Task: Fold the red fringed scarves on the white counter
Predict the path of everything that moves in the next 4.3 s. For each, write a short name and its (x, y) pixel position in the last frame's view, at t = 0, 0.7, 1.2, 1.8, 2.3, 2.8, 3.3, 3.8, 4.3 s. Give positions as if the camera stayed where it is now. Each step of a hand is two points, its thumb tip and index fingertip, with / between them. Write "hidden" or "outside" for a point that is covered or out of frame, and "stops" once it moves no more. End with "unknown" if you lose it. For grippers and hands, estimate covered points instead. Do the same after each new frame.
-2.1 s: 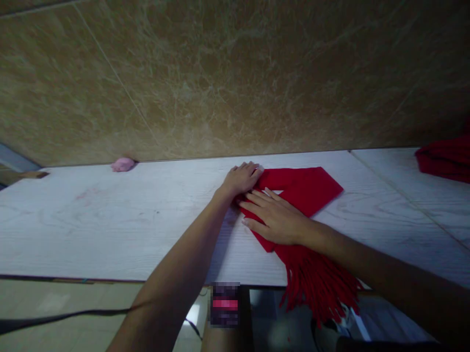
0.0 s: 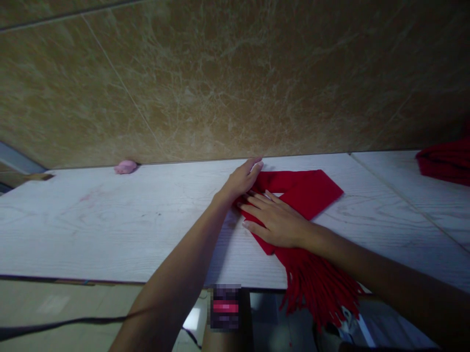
left hand: (261, 163)/(263, 159) (251, 156)/(258, 157) (250, 155)/(258, 156) (253, 157)/(260, 160) stops

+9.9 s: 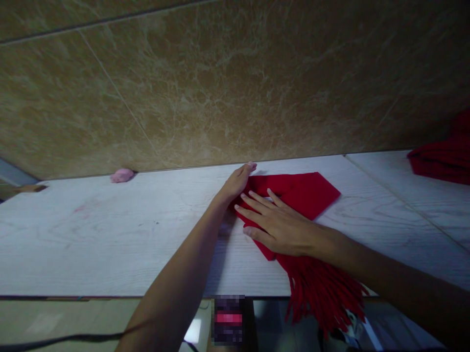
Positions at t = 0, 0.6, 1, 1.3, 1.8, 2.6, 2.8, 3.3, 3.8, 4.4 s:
red fringed scarf: (295, 210) (295, 211) (296, 211) (293, 208) (290, 209) (290, 223) (282, 225) (279, 224) stops
left hand: (251, 162)/(258, 165) (251, 162)/(258, 166) (252, 161)/(260, 166) (224, 151)/(233, 156) (238, 175)/(229, 184) (236, 176)/(231, 182) (237, 171)/(237, 172) (263, 187)/(262, 179) (261, 183)/(262, 179) (250, 175)/(243, 187)

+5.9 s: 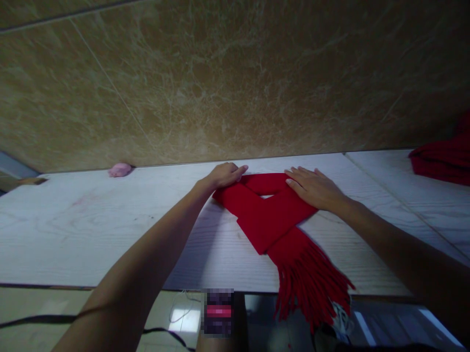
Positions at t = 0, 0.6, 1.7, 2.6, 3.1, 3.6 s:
left hand: (248, 166)/(235, 183) (248, 166)/(235, 183) (248, 169)/(249, 163) (257, 183)/(253, 172) (251, 179)/(249, 170) (254, 183)/(251, 172)

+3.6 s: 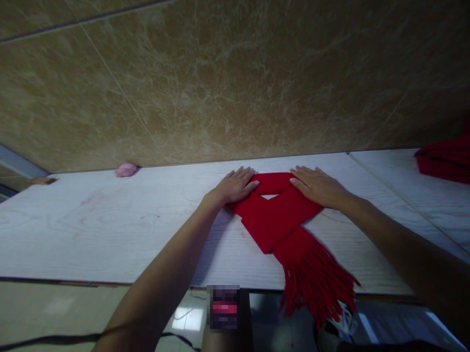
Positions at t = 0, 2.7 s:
red fringed scarf: (278, 221) (270, 201)
right hand: (291, 181)/(289, 172) outside

